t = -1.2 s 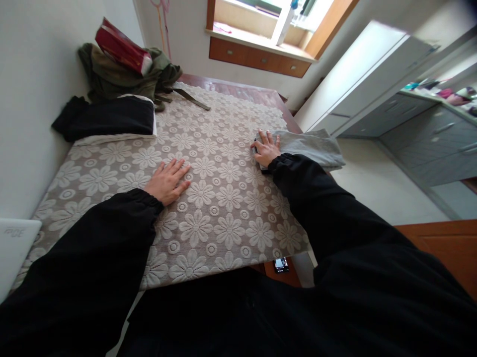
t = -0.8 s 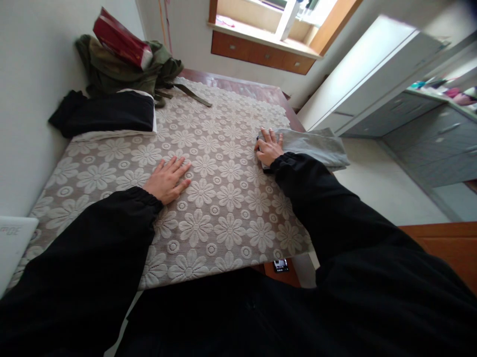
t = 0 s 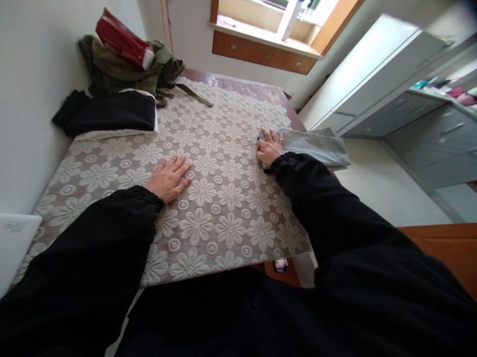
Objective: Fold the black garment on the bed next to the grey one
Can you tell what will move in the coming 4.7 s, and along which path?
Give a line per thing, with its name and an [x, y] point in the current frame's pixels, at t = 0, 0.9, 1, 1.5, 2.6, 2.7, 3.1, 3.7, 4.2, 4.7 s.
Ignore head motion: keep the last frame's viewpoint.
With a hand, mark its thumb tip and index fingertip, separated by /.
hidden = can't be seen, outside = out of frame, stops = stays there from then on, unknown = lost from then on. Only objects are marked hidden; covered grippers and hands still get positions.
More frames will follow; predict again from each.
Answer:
right hand: [258, 152]/[255, 149] [254, 155]/[253, 147] [249, 156]/[247, 147] [219, 165]/[216, 153] stops

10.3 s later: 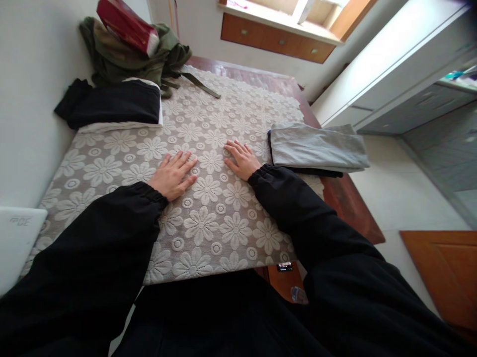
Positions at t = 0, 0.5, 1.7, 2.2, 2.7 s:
black garment: [112, 104] [112, 104] [253, 76] [209, 164] [213, 179]
left hand: [195, 176]/[197, 160] [193, 173]/[196, 159] [137, 20]/[186, 22] [168, 128]/[179, 123] [190, 159]/[187, 157]

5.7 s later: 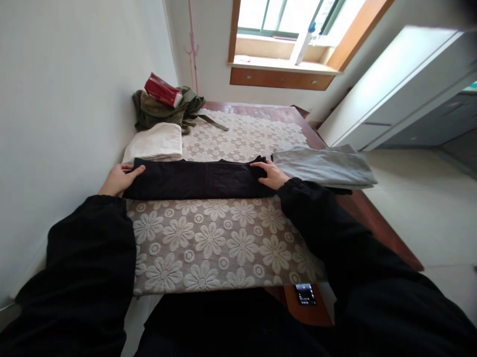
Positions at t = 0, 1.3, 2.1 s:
black garment: [200, 179] [202, 173] [203, 192]
left hand: [150, 171]/[134, 169] [151, 163]/[146, 149] [107, 218]/[117, 219]
right hand: [260, 180]/[252, 165] [260, 165]/[257, 158] [286, 214]/[282, 216]

